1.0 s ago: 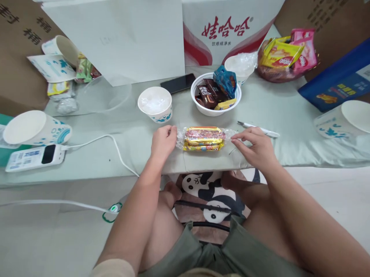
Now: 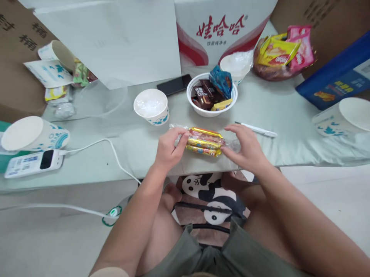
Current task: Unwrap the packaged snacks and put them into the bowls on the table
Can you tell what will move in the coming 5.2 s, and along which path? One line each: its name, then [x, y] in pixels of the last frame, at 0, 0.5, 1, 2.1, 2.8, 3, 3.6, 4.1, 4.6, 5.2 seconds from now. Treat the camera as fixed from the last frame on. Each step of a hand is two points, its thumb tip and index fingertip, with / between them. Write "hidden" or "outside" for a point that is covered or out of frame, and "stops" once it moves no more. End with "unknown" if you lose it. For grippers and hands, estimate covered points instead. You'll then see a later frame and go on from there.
bundle of yellow and red snack bars: [205, 142] [202, 148] [201, 150] [203, 135] [216, 129] [219, 128] [245, 126] [203, 84] [199, 87] [208, 90]
clear plastic wrap sheet: [205, 141] [200, 158] [200, 164] [184, 148] [201, 151] [198, 152] [188, 143] [178, 144] [171, 145] [168, 161]
left hand: [187, 133]/[189, 137] [185, 160]/[185, 167] [180, 153]/[186, 140] [177, 117]/[181, 120] [202, 140]/[198, 119] [201, 145]/[197, 117] [169, 137]/[168, 118] [164, 136]/[163, 121] [161, 135]/[160, 123] [155, 124]/[160, 127]
right hand: [222, 145]/[221, 132] [222, 165]/[216, 166] [214, 160]/[212, 158] [195, 155]/[204, 116] unknown

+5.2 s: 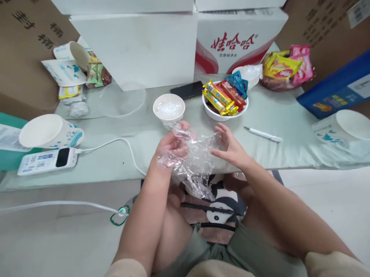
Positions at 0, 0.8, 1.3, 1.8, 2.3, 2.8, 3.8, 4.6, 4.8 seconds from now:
clear plastic wrap sheet: [194, 160] [214, 145] [210, 145] [222, 144] [219, 150] [218, 139] [221, 141] stops
left hand: [185, 126]/[186, 129] [178, 116]/[180, 127] [181, 127]/[183, 132] [212, 165]/[210, 153] [198, 154]/[202, 154] [193, 153]/[195, 148] [194, 144]/[194, 151] [189, 132]/[187, 137] [188, 130]/[185, 135]
right hand: [208, 154]/[212, 131] [242, 132]/[241, 135] [242, 158]/[247, 153] [230, 168]/[221, 162] [238, 168]/[233, 162] [246, 134]/[246, 141] [246, 131]/[238, 137] [257, 136]/[257, 128] [223, 156]/[219, 142]

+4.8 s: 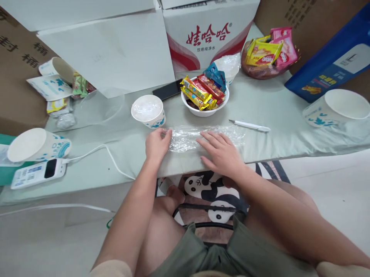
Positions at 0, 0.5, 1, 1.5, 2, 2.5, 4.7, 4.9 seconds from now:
clear plastic wrap sheet: [202, 139] [208, 173] [211, 145] [208, 162] [208, 157] [205, 148] [147, 118] [158, 119]
paper cup holding crumpled wrap: [149, 112] [149, 112] [149, 112] [149, 112] [149, 112] [149, 112] [147, 116] [163, 118]
left hand: [170, 130]/[168, 136] [178, 132]/[178, 139] [211, 148]/[195, 132] [203, 145]/[202, 144] [205, 149]/[197, 131] [203, 148]/[199, 143] [145, 132]/[143, 120] [152, 132]/[153, 124]
right hand: [206, 153]/[201, 139] [219, 168]/[214, 170] [236, 141]/[234, 130] [218, 146]/[211, 142] [225, 145]/[220, 133] [209, 150]/[208, 147] [143, 126]/[144, 127] [180, 113]/[178, 113]

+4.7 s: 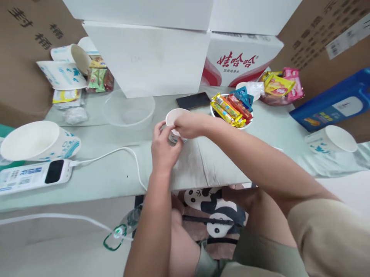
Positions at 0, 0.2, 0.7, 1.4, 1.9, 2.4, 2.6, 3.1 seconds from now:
bundle of yellow and red snack bars: [231, 109] [231, 109] [231, 109] [231, 109] [231, 109] [231, 109] [231, 109] [253, 106]
clear plastic wrap sheet: [178, 125] [192, 128] [204, 125] [204, 122] [204, 121] [206, 120] [209, 120] [230, 123]
paper cup holding crumpled wrap: [177, 123] [192, 127] [203, 124] [201, 123] [201, 121] [202, 121] [204, 122] [221, 124]
paper cup with protruding plastic wrap: [250, 90] [250, 90] [246, 89] [286, 108] [279, 96] [270, 79] stops
white plastic snack bowl: [232, 115] [232, 115] [232, 115] [232, 115] [232, 115] [232, 115] [232, 115] [250, 114]
left hand: [177, 139]/[176, 127] [184, 140]/[186, 132] [195, 132]/[193, 128] [198, 129]/[192, 120] [197, 128]/[194, 121] [196, 128]/[194, 122] [199, 130]/[197, 124] [223, 134]/[219, 129]
right hand: [176, 133]/[177, 134] [226, 127]/[222, 127] [248, 103]/[247, 100] [285, 115]/[286, 116] [278, 102]/[280, 103] [267, 90]/[273, 78] [259, 101]/[255, 102] [263, 120]/[268, 116]

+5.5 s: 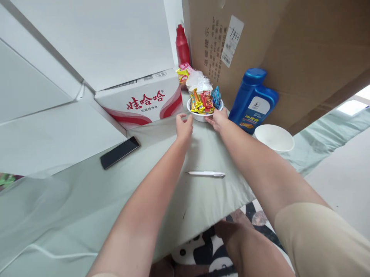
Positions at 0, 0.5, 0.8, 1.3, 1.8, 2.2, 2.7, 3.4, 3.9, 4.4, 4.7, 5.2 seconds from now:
white plastic snack bowl: [205, 109] [213, 110] [213, 110] [213, 110] [213, 110] [213, 110] [213, 110] [213, 110] [213, 110] [213, 110] [213, 110] hidden
clear plastic bowl: [32, 204] [32, 204] [32, 204] [47, 211] [147, 182] [152, 170] stops
empty paper cup with blue print: outside outside outside outside outside outside outside [75, 203] [106, 188] [103, 188] stops
left hand: [194, 116]/[187, 115] [95, 217]/[95, 213] [27, 263]/[33, 258] outside [40, 249]/[45, 250] [53, 237]/[56, 239] outside outside [102, 219]/[98, 204] [102, 217]/[98, 209] [60, 234]/[43, 256] outside
right hand: [213, 110]/[217, 105] [159, 180]/[164, 169] [75, 215]/[73, 203] [48, 235]/[61, 234] [149, 203]/[148, 201] [104, 253]/[94, 266] outside [69, 226]/[70, 226] [157, 191]/[155, 187] [161, 199]/[154, 196] [141, 228]/[135, 238] outside

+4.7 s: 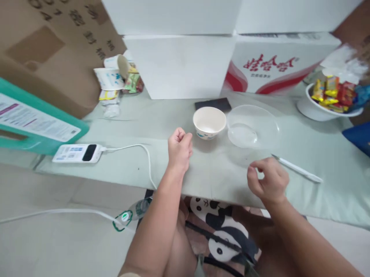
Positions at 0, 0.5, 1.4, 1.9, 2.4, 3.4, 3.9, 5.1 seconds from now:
white paper cup with blue leaves: [110, 78] [110, 78] [110, 78] [110, 78] [110, 78] [110, 78] [110, 78] [101, 105]
crumpled plastic wrap ball: [112, 111] [112, 111] [112, 111] [112, 111] [114, 112] [119, 141] stops
green and brown snack packets: [134, 82] [134, 82] [124, 83] [111, 89] [96, 93] stops
left hand: [194, 135]/[180, 142] [133, 134]/[129, 147] [107, 125]/[112, 142] [108, 126]/[113, 143] [99, 132]/[105, 128] [101, 129]/[109, 127] [101, 131]/[109, 131] [110, 134]/[112, 128]
right hand: [249, 166]/[248, 169] [163, 157]/[162, 164] [106, 101]/[121, 90] [119, 104]/[123, 108] [116, 105]/[110, 104] [127, 83]/[129, 72] [122, 83]/[127, 75] [114, 114]/[99, 101]

